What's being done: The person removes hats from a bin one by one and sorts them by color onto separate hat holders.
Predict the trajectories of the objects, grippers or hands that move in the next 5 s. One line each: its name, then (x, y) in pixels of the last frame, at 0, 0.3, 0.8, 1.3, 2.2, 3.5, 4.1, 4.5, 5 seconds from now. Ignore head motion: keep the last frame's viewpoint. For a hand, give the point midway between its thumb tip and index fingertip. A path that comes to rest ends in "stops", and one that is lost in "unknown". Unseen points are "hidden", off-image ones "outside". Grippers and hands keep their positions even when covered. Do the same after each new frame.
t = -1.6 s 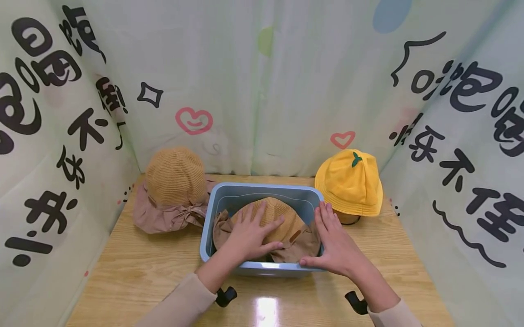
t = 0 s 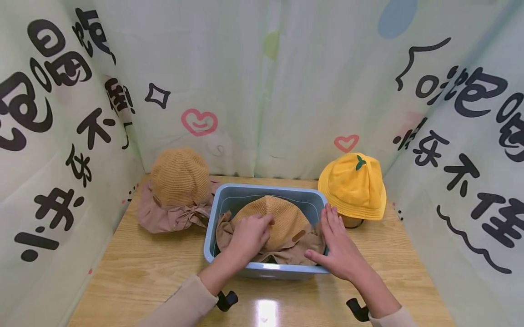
tan woven hat with brown fabric brim: (276, 229) (276, 227) (275, 225) (276, 217) (253, 189) (209, 161) (189, 153) (188, 157) (188, 160)
left hand: (277, 224) (279, 227) (274, 217) (278, 210) (242, 173) (194, 138) (176, 130) (177, 136) (175, 136)

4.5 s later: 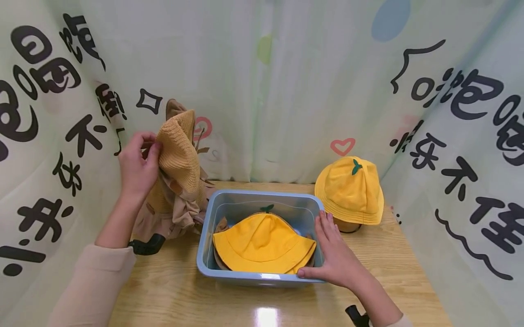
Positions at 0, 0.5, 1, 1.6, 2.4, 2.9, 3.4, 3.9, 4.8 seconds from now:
tan woven hat with brown fabric brim: (180, 163) (180, 166) (176, 169) (187, 172) (179, 175) (169, 174) (167, 179) (168, 181) (172, 185)
left hand: (168, 142) (166, 142) (163, 140) (178, 146) (167, 145) (151, 141) (143, 144) (146, 148) (152, 153)
right hand: (313, 242) (300, 234) (243, 176) (206, 146) (210, 148) (214, 150) (211, 157) (212, 164) (212, 171)

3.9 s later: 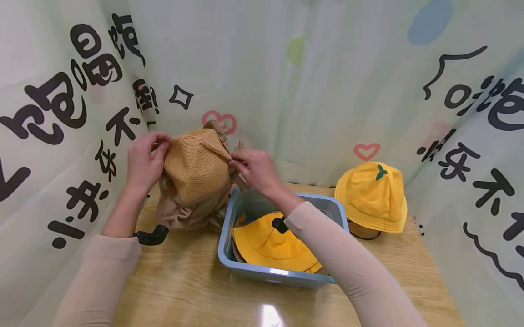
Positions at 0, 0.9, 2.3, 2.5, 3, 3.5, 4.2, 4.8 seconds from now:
left hand: (179, 141) (183, 146) (211, 164) (210, 164) (212, 168) (212, 167) (207, 170) (207, 172)
right hand: (237, 160) (237, 167) (214, 156) (213, 156) (216, 162) (218, 163) (216, 167) (214, 174)

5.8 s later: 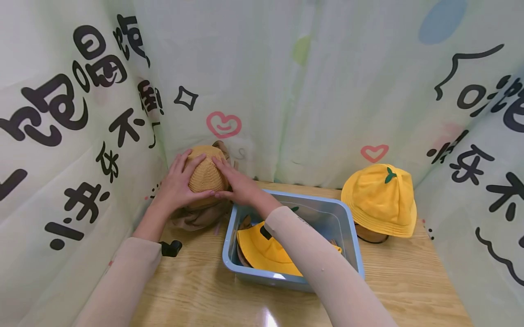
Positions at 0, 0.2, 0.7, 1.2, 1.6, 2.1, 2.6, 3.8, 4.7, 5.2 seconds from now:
left hand: (217, 174) (216, 174) (213, 175) (213, 175) (212, 174) (214, 173) (216, 173) (235, 211) (257, 244) (259, 248)
right hand: (221, 176) (221, 175) (217, 176) (217, 175) (216, 175) (216, 173) (218, 174) (268, 183) (285, 203) (292, 210)

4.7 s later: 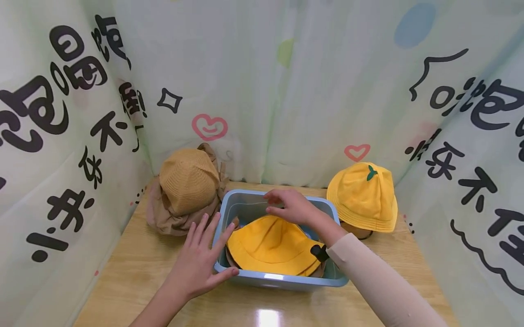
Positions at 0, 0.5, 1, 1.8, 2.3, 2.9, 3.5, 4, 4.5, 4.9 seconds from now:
yellow bucket hat with green sprout: (273, 245) (273, 245) (275, 244) (277, 244) (276, 245) (280, 241) (286, 225) (291, 210) (303, 199) (314, 194)
right hand: (272, 203) (280, 209) (287, 216) (286, 217) (286, 218) (291, 214) (300, 200) (308, 189) (325, 179) (337, 173)

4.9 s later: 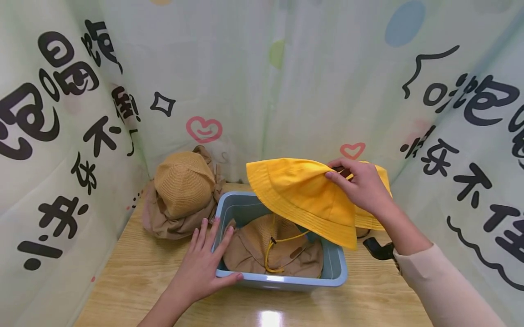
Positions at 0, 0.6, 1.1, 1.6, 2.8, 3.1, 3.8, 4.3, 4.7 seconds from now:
yellow bucket hat with green sprout: (307, 195) (324, 190) (343, 184) (367, 178) (416, 181) (431, 180) (427, 174) (412, 172) (386, 173)
right hand: (331, 173) (349, 166) (370, 157) (402, 151) (461, 153) (478, 151) (473, 148) (450, 142) (407, 152)

